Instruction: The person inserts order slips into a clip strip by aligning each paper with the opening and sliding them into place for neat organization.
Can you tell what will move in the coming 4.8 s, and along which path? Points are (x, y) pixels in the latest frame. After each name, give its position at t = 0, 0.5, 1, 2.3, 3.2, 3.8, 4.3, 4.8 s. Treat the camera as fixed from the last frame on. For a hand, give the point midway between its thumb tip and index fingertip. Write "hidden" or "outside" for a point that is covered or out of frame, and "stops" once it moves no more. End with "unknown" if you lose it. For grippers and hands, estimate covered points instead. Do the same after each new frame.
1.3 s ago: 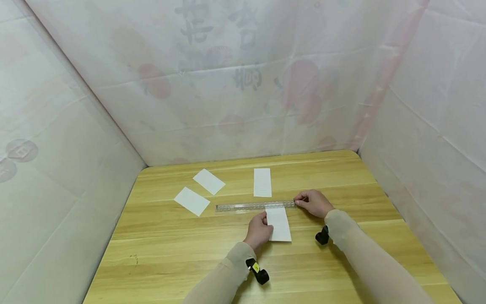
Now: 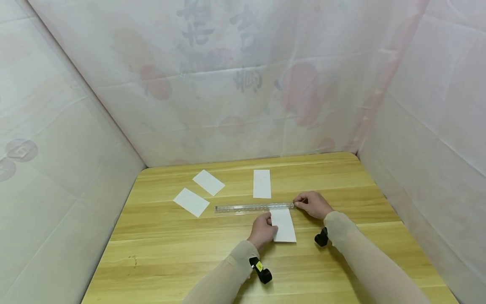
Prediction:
left hand: (280, 221) (282, 222) (286, 224) (287, 223) (288, 222) stops

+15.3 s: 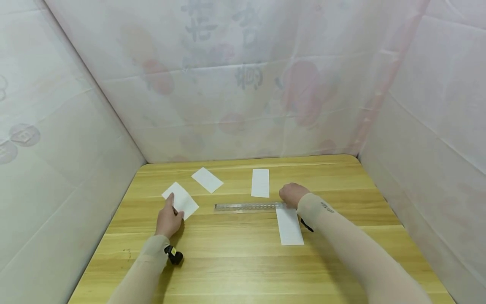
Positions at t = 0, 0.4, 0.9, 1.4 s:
white paper order slip: (181, 200) (179, 200) (193, 207) hidden
left hand: (183, 204) (185, 204) (196, 209) unknown

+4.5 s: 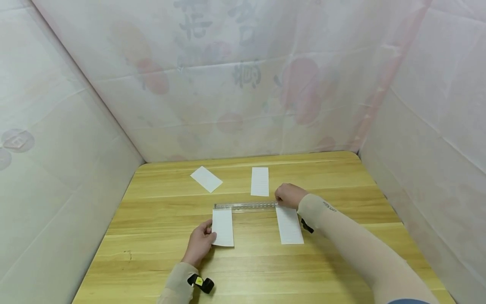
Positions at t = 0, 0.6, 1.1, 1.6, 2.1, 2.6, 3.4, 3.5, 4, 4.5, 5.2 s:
white paper order slip: (222, 226) (223, 225) (223, 224) (225, 224) (227, 224) (229, 224) (233, 223) (233, 223) (235, 223) (237, 223) (241, 222)
left hand: (220, 228) (220, 223) (221, 223) (224, 222) (226, 222) (227, 221) (231, 221) (232, 221) (234, 221) (236, 220) (239, 220)

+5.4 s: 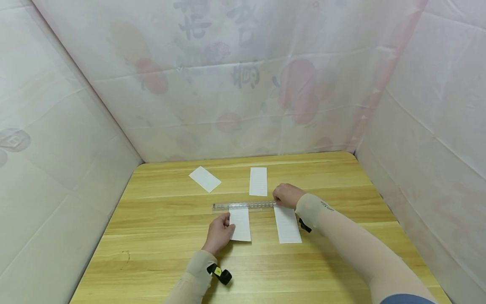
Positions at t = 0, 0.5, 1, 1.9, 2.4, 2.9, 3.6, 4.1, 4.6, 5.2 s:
white paper order slip: (240, 222) (242, 222) (244, 222) (247, 221) (247, 222) (248, 222) (248, 223) (251, 223) (254, 222) (255, 222)
left hand: (239, 219) (241, 219) (243, 219) (246, 219) (246, 218) (246, 218) (246, 219) (249, 219) (252, 219) (253, 219)

